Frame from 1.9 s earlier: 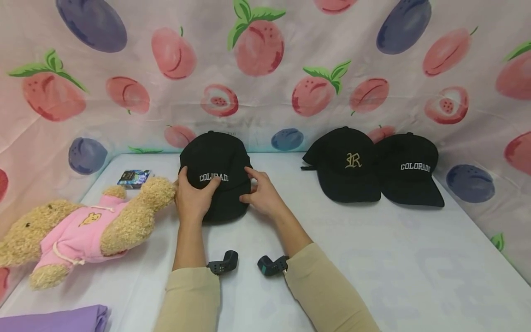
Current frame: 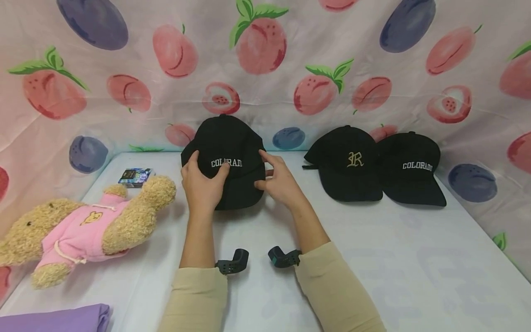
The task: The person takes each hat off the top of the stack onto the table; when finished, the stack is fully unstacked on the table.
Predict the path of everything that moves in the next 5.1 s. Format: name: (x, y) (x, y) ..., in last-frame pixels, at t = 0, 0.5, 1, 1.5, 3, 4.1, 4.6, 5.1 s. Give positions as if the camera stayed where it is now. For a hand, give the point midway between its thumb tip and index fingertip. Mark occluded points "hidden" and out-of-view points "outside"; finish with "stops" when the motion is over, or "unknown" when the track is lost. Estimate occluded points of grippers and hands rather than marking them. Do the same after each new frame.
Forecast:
black Colorado baseball cap: (226, 161) (235, 158) (241, 156) (249, 155) (271, 155) (284, 159) (281, 161) (281, 162)
left hand: (213, 156) (223, 154) (228, 154) (235, 155) (258, 159) (270, 164) stops
right hand: (259, 166) (267, 163) (273, 161) (280, 161) (299, 160) (310, 164) (307, 164) (303, 165)

